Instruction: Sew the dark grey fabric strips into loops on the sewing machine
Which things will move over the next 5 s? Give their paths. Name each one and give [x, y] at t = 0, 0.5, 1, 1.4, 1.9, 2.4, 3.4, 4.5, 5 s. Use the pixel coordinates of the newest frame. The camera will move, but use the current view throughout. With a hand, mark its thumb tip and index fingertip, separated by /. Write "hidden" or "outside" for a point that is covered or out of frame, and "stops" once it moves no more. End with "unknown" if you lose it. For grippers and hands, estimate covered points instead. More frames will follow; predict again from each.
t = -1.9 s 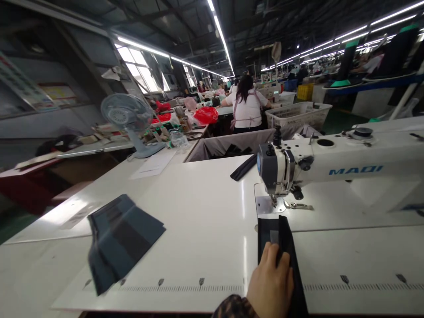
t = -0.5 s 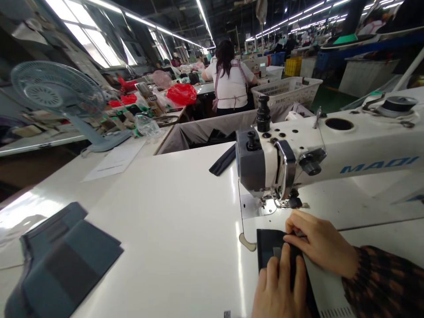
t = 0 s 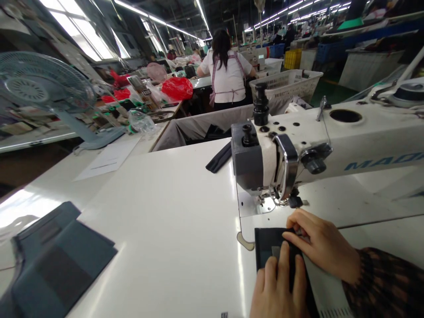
dark grey fabric strip: [281, 269] [284, 282] [292, 313] outside outside [298, 313] [283, 275] outside outside
left hand: [297, 286]/[299, 261] [300, 293]/[301, 258] [298, 296]/[300, 260] [283, 295]/[282, 269] [281, 280]/[276, 245] [284, 269]/[280, 239] [267, 235]/[267, 217] unknown
right hand: [290, 235]/[293, 234] [291, 232]/[294, 236] [303, 250]/[294, 244] [304, 281]/[289, 254] [294, 273]/[280, 246] [296, 277]/[282, 248] [276, 235]/[262, 216] outside unknown

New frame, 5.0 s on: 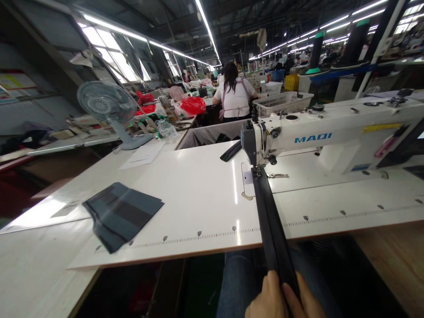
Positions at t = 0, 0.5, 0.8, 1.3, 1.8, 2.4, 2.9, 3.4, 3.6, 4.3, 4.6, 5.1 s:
dark grey fabric strip: [269, 225] [272, 224] [269, 217] [267, 215] [263, 214] [263, 213] [262, 201] [265, 205] [264, 203] [261, 194] [260, 186] [257, 175]

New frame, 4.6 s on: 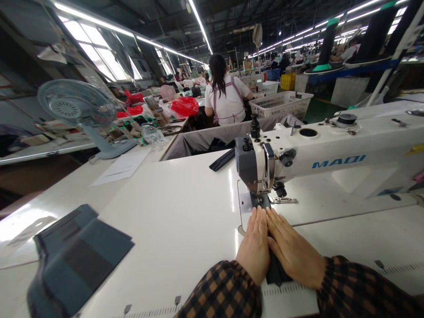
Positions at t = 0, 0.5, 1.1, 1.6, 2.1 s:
dark grey fabric strip: [266, 221] [262, 204] [263, 209] stops
left hand: [263, 234]/[267, 211] [260, 239]/[266, 215] [262, 243]/[269, 220] [265, 245]/[272, 228] [265, 234]/[269, 223]
right hand: [270, 241]/[264, 216] [270, 241]/[264, 216] [283, 240]/[270, 229] [283, 240]/[271, 235] [278, 240]/[270, 240]

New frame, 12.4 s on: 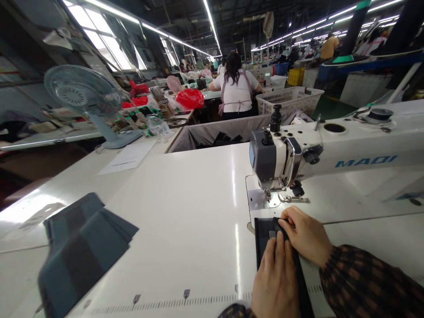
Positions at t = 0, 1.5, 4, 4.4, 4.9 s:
dark grey fabric strip: [280, 265] [286, 281] [290, 264] [302, 310] [309, 314]
left hand: [288, 270]/[290, 243] [268, 261]/[264, 239] [274, 218]/[273, 207] outside outside
right hand: [284, 222]/[286, 224] [294, 258]/[283, 234] [284, 226]/[273, 210] outside/[326, 312] outside

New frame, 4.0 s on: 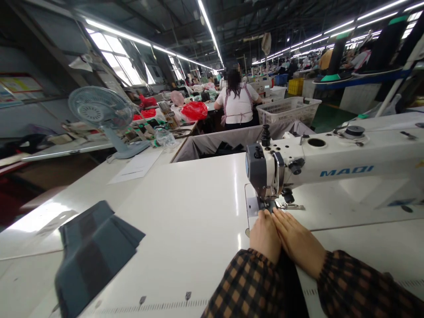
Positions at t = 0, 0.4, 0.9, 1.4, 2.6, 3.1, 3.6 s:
dark grey fabric strip: [286, 269] [295, 313] [303, 317] [291, 274] [279, 268] [279, 263] [277, 249]
left hand: [271, 225]/[271, 215] outside outside [276, 252]/[270, 234] [270, 246]/[277, 225] [269, 239]/[272, 220] [269, 236]/[271, 218]
right hand: [281, 233]/[271, 218] outside/[317, 314] outside [318, 281]/[313, 280] [283, 266]/[276, 240] [287, 258]/[274, 231] [287, 252]/[273, 226]

